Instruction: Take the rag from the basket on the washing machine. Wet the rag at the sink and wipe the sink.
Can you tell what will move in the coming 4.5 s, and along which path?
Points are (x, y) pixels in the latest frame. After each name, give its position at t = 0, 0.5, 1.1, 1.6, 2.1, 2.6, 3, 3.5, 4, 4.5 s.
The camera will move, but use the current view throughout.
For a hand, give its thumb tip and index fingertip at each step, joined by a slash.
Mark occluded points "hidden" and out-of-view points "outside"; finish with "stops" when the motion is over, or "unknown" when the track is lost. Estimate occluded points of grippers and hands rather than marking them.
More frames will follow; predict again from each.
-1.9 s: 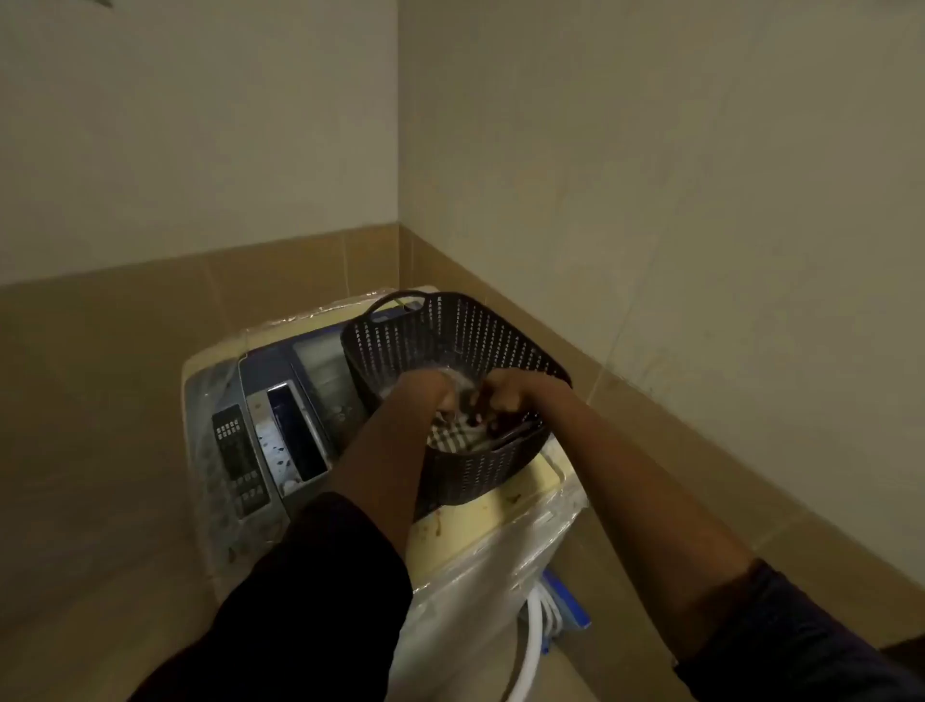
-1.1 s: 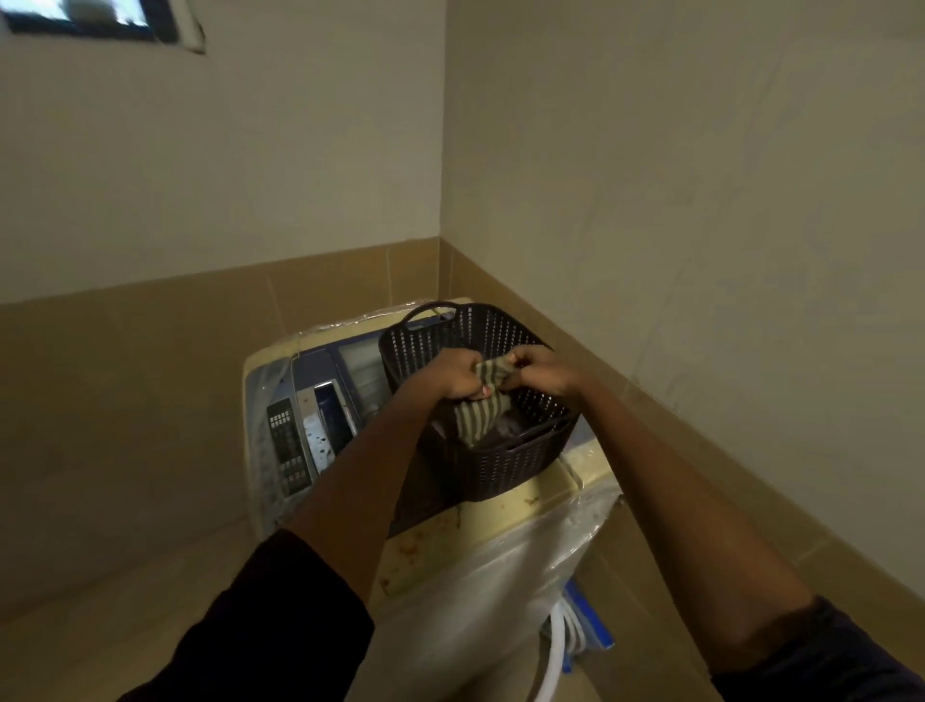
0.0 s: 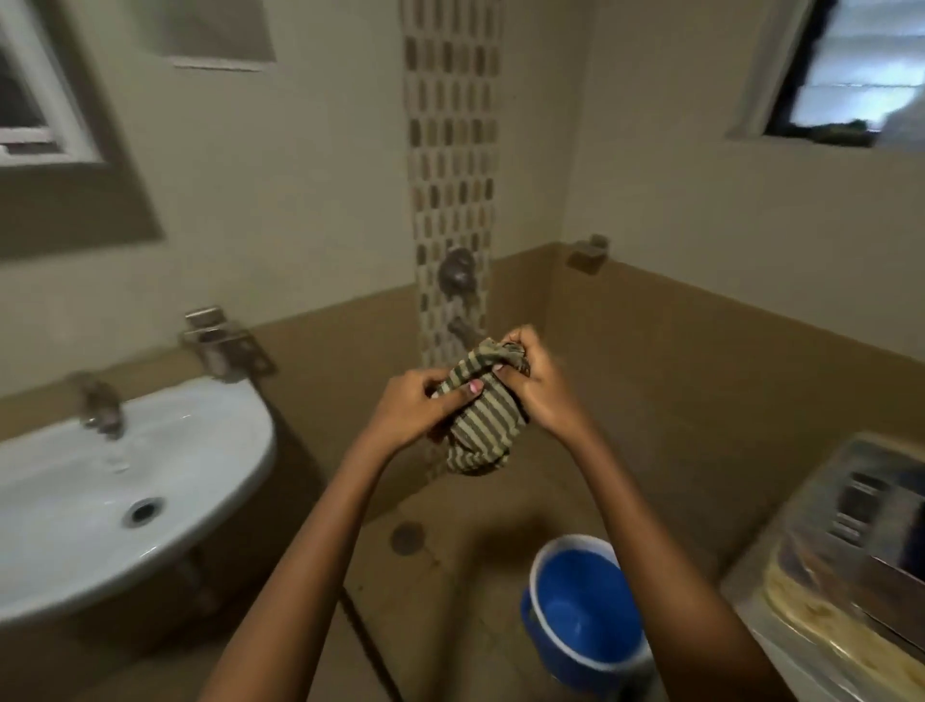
green striped rag: (484, 405) (112, 440) (135, 450) (247, 421) (232, 414) (194, 397) (176, 400) (139, 429) (51, 445) outside
left hand: (481, 383)/(464, 403) (97, 459)/(99, 438) (82, 499)/(99, 468) (216, 448)/(232, 428) (209, 431)/(214, 417) (96, 392)/(112, 382) outside outside outside outside
right hand: (496, 366)/(498, 351) (120, 368)/(112, 353) (160, 401)/(149, 396) (263, 375)/(265, 374) (232, 399)/(255, 398) (179, 392)/(206, 378) (158, 411)/(163, 394) (123, 435)/(125, 415) (30, 443)/(59, 418) outside

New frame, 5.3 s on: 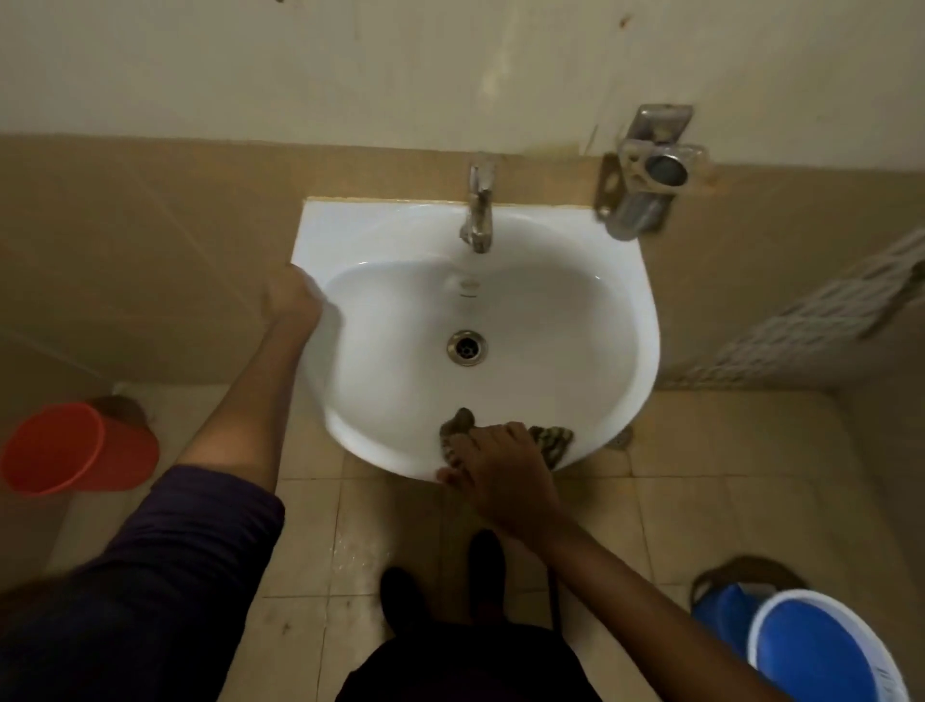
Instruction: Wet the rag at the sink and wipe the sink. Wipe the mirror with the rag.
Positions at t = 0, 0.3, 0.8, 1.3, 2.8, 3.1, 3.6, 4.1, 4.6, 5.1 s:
green striped rag: (503, 440) (614, 349) (531, 312) (474, 296) (464, 427) (543, 350) (558, 343) (515, 431) (533, 347) (542, 316)
left hand: (301, 294)/(299, 294) (300, 301)/(299, 279) (296, 300)/(307, 281) (294, 297)/(304, 278) (296, 298)/(304, 273) (298, 297)/(304, 270) (298, 295)/(303, 264) (322, 288)/(319, 271) (548, 339)/(549, 327) (530, 302)/(536, 292)
right hand: (441, 465)/(461, 457) (613, 372)/(602, 371) (552, 342)/(519, 317) (478, 314)/(449, 300) (477, 437)/(435, 412) (586, 381)/(540, 367) (556, 359)/(526, 340) (522, 425)/(466, 427) (543, 258)/(525, 232) (537, 321)/(564, 321)

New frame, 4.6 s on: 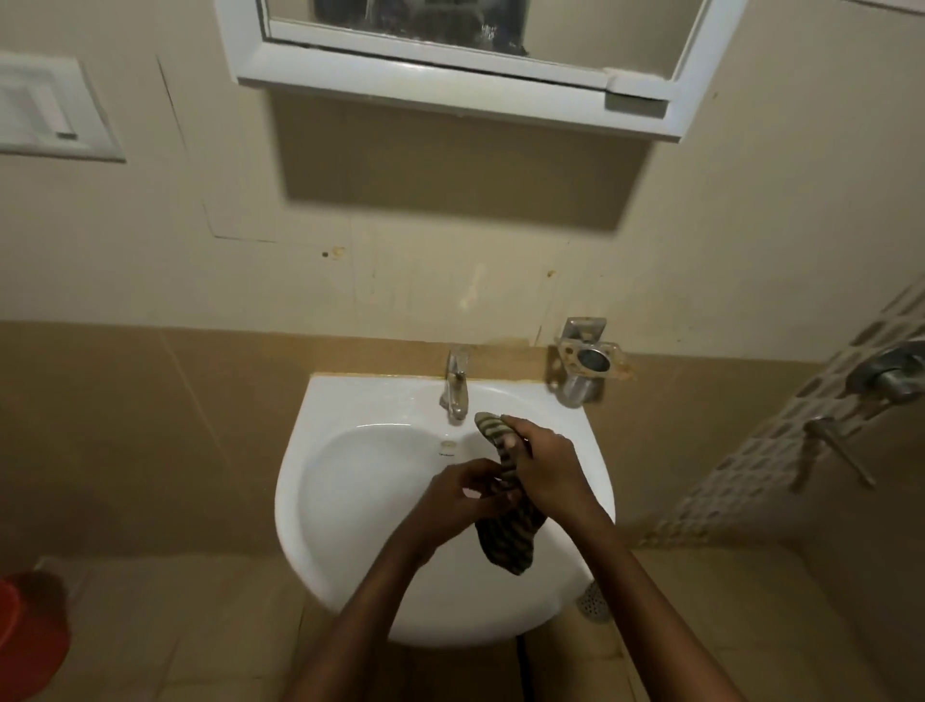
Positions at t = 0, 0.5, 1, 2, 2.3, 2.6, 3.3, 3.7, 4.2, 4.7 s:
green striped rag: (507, 499) (513, 473) (522, 328) hidden hidden hidden outside outside outside outside
left hand: (519, 492)/(519, 482) (503, 462)/(507, 454) (515, 284)/(502, 247) unknown
right hand: (511, 428)/(496, 408) (509, 477)/(530, 477) (519, 311)/(541, 289) unknown

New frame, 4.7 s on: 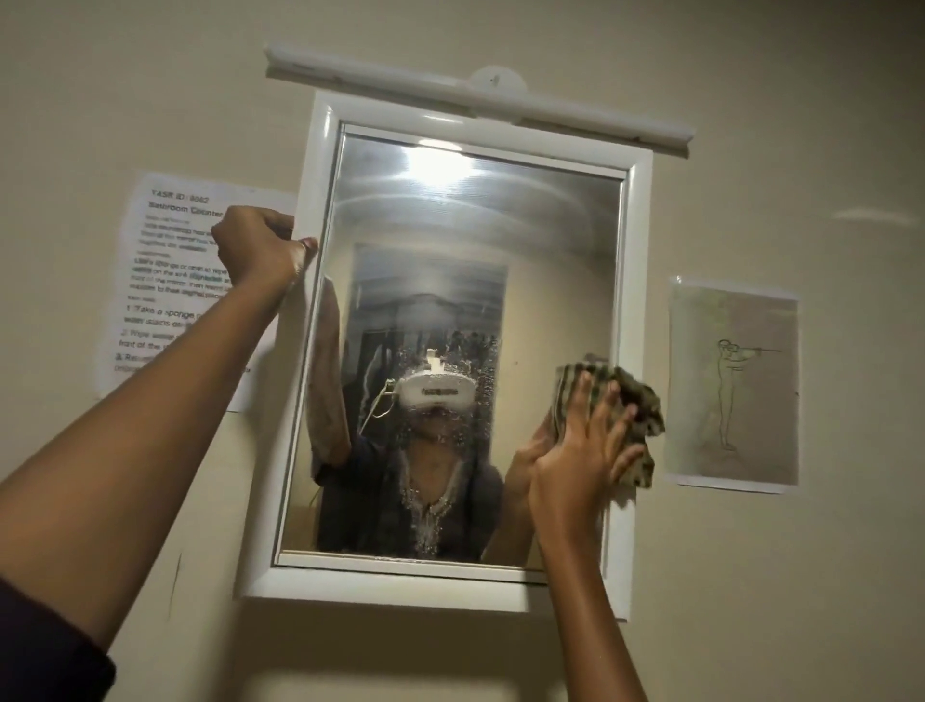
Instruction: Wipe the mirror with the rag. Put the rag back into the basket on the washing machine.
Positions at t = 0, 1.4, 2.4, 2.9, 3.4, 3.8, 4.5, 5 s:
green striped rag: (610, 420) (618, 511) (353, 555) (505, 534) (560, 479) (642, 612) outside outside
left hand: (314, 237)/(289, 223) (305, 310)/(279, 286) (297, 337)/(272, 313) (298, 340)/(270, 314) (298, 338)/(275, 317) (299, 336)/(272, 317) outside outside
right hand: (570, 435)/(590, 376) (584, 540)/(593, 475) (343, 633)/(308, 605) (477, 634)/(461, 525) (548, 534)/(521, 482) (601, 674)/(623, 589) outside/(485, 684) outside

